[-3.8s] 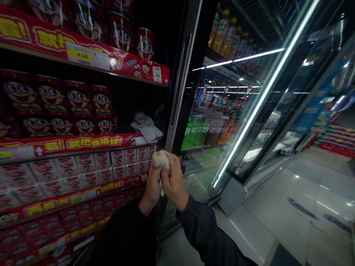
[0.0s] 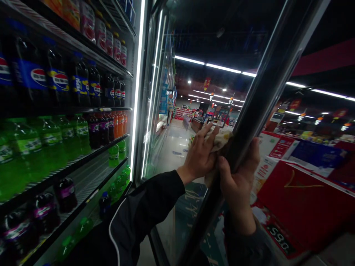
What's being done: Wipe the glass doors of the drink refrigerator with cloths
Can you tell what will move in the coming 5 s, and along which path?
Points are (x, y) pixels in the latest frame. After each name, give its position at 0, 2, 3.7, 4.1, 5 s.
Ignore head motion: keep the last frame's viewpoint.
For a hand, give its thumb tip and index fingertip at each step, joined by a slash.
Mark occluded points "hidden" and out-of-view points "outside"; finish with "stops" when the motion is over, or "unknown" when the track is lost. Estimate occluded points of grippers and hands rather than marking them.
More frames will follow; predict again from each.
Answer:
white polka-dot cloth: (220, 142) (231, 128) (195, 117) (194, 120) (192, 126)
glass refrigerator door: (197, 133) (202, 139) hidden (203, 140) (201, 140)
left hand: (218, 150)/(220, 126) (235, 135)/(244, 119) (193, 123)/(197, 113) unknown
right hand: (219, 158)/(255, 139) (221, 171)/(249, 160) unknown

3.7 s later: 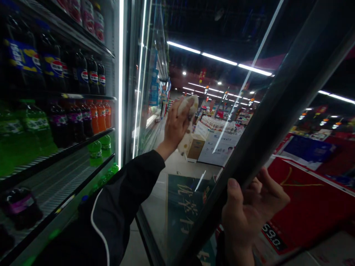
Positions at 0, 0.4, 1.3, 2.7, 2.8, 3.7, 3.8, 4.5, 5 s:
white polka-dot cloth: (189, 109) (187, 112) (185, 119) (179, 112) (168, 112) (218, 106) (204, 103) (212, 108) (213, 105)

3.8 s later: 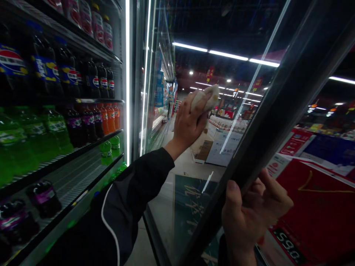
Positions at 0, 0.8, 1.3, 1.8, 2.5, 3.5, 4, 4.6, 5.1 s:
white polka-dot cloth: (205, 102) (212, 106) (213, 104) (165, 114) (226, 142) (222, 146) (190, 139) (180, 141) (200, 152)
glass refrigerator door: (200, 137) (199, 139) (200, 137) (199, 138) (196, 137) (192, 137) (192, 137) (194, 138) (195, 137)
left hand: (206, 113)/(210, 97) (202, 107)/(211, 93) (207, 114)/(216, 99) (164, 117)/(165, 113) (219, 156)/(230, 137) (210, 153)/(214, 135) (187, 144)/(190, 131) (179, 142)/(174, 130) (199, 163)/(202, 149)

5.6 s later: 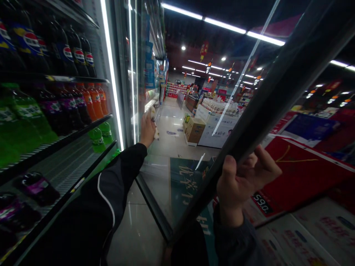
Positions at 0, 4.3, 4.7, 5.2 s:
white polka-dot cloth: (153, 118) (182, 139) (206, 152) (179, 137)
left hand: (153, 119)/(152, 111) (188, 144)/(180, 127) (208, 154)/(197, 127) (179, 141)/(174, 127)

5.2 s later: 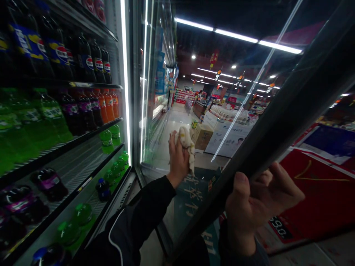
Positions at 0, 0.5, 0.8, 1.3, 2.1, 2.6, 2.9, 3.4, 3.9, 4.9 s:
white polka-dot cloth: (186, 143) (163, 129) (240, 120) (183, 98) (224, 100) (177, 88) (158, 107) (241, 127) (164, 105) (189, 104)
left hand: (186, 148)/(180, 133) (163, 120)/(167, 121) (236, 139)/(241, 111) (184, 101)/(183, 93) (236, 113)/(232, 95) (176, 92)/(176, 85) (156, 107)/(157, 103) (248, 151)/(265, 122) (165, 110)/(165, 102) (192, 110)/(192, 97)
right hand: (230, 175)/(271, 169) (231, 173)/(268, 169) (230, 174)/(268, 170) (229, 174)/(270, 169) (229, 172)/(264, 168) (229, 174)/(271, 171) (232, 172)/(272, 169) (232, 174)/(271, 170) (229, 175)/(272, 170) (231, 174)/(271, 174)

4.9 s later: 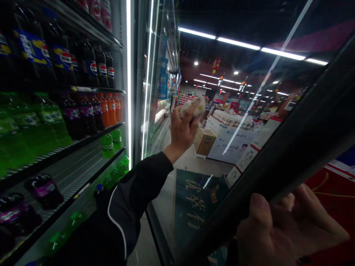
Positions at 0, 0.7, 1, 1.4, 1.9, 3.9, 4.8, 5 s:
white polka-dot cloth: (194, 110) (164, 124) (199, 145) (226, 171) (191, 151) (167, 156) (226, 174) (233, 165)
left hand: (197, 117)/(197, 102) (166, 126)/(164, 119) (201, 155)/(202, 137) (235, 197)/(236, 170) (195, 161)/(196, 149) (170, 156)/(170, 153) (234, 196)/(241, 174) (244, 186)/(248, 164)
right hand: (243, 192)/(295, 197) (244, 194)/(296, 194) (246, 193)/(294, 193) (245, 198)/(297, 199) (256, 194)/(306, 196) (246, 197)/(296, 201) (247, 198)/(293, 202) (244, 197)/(292, 200)

